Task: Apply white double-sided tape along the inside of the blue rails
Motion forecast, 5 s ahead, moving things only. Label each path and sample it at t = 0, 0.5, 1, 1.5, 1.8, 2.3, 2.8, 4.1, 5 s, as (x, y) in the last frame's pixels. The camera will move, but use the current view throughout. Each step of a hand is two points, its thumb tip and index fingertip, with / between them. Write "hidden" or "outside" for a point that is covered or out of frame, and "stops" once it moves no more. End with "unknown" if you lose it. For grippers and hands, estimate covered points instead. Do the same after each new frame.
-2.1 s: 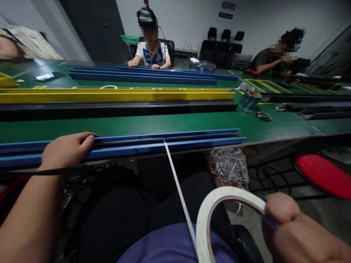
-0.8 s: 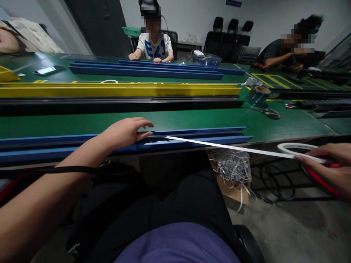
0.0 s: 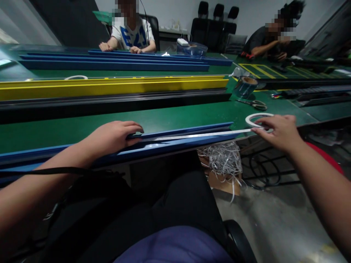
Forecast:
white double-sided tape roll: (261, 121) (245, 123) (242, 123) stops
left hand: (142, 141)/(143, 133) (142, 141)/(145, 135) (141, 141)/(147, 134) (147, 140)/(159, 131) (156, 138)/(168, 130) (168, 135)/(184, 127) (183, 132)/(198, 126) (201, 132)/(204, 129) (227, 127)/(226, 126)
right hand: (255, 128)/(256, 123) (237, 127)/(244, 127) (236, 128)/(242, 129) (235, 129)/(241, 129) (235, 129)/(241, 129) (236, 130)/(240, 130) (236, 130)/(240, 130) (234, 126)/(239, 128) (233, 126)/(238, 127)

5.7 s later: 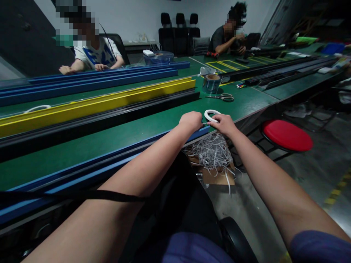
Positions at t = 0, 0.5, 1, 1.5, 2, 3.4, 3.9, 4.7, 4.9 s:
white double-sided tape roll: (213, 115) (213, 121) (230, 124) (217, 106) (234, 100) (67, 225) (74, 239) (86, 223) (86, 223)
left hand: (201, 124)/(198, 122) (201, 124)/(199, 122) (200, 124)/(200, 121) (201, 124)/(199, 122) (203, 120)/(204, 110) (42, 219)/(43, 217) (35, 228)/(28, 235) (63, 212)/(61, 212) (64, 212)/(63, 212)
right hand: (207, 123)/(210, 123) (212, 128)/(212, 129) (228, 128)/(231, 130) (220, 102)/(220, 109) (256, 90)/(242, 100) (66, 253)/(63, 243) (75, 237)/(70, 235) (82, 252)/(81, 239) (84, 252)/(76, 236)

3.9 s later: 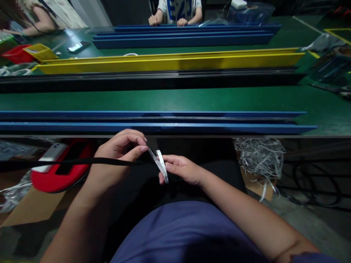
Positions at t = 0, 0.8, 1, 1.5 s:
white double-sided tape roll: (162, 167) (162, 159) stops
left hand: (148, 146)/(143, 147) (152, 143)/(149, 142) (153, 144)/(150, 143) (154, 146)/(150, 146)
right hand: (165, 166)/(152, 161) (160, 177)/(156, 167) (160, 177)/(154, 163) (160, 178)/(156, 169)

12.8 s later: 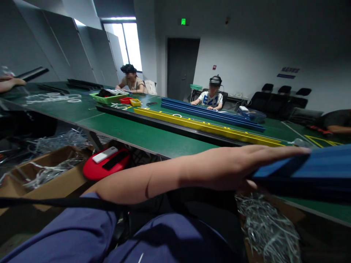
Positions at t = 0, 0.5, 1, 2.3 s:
long blue rail: (310, 172) (288, 158) (254, 80) (181, 155)
left hand: (267, 186)/(311, 156) (256, 183)/(272, 156) (239, 142)/(237, 123) (148, 139)/(142, 145)

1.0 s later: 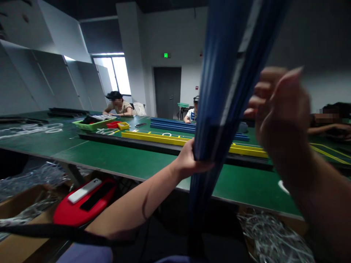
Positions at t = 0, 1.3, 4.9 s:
long blue rail: (220, 110) (172, 177) (198, 191)
left hand: (218, 166)/(215, 145) (136, 164)/(129, 173) (113, 155)/(115, 158)

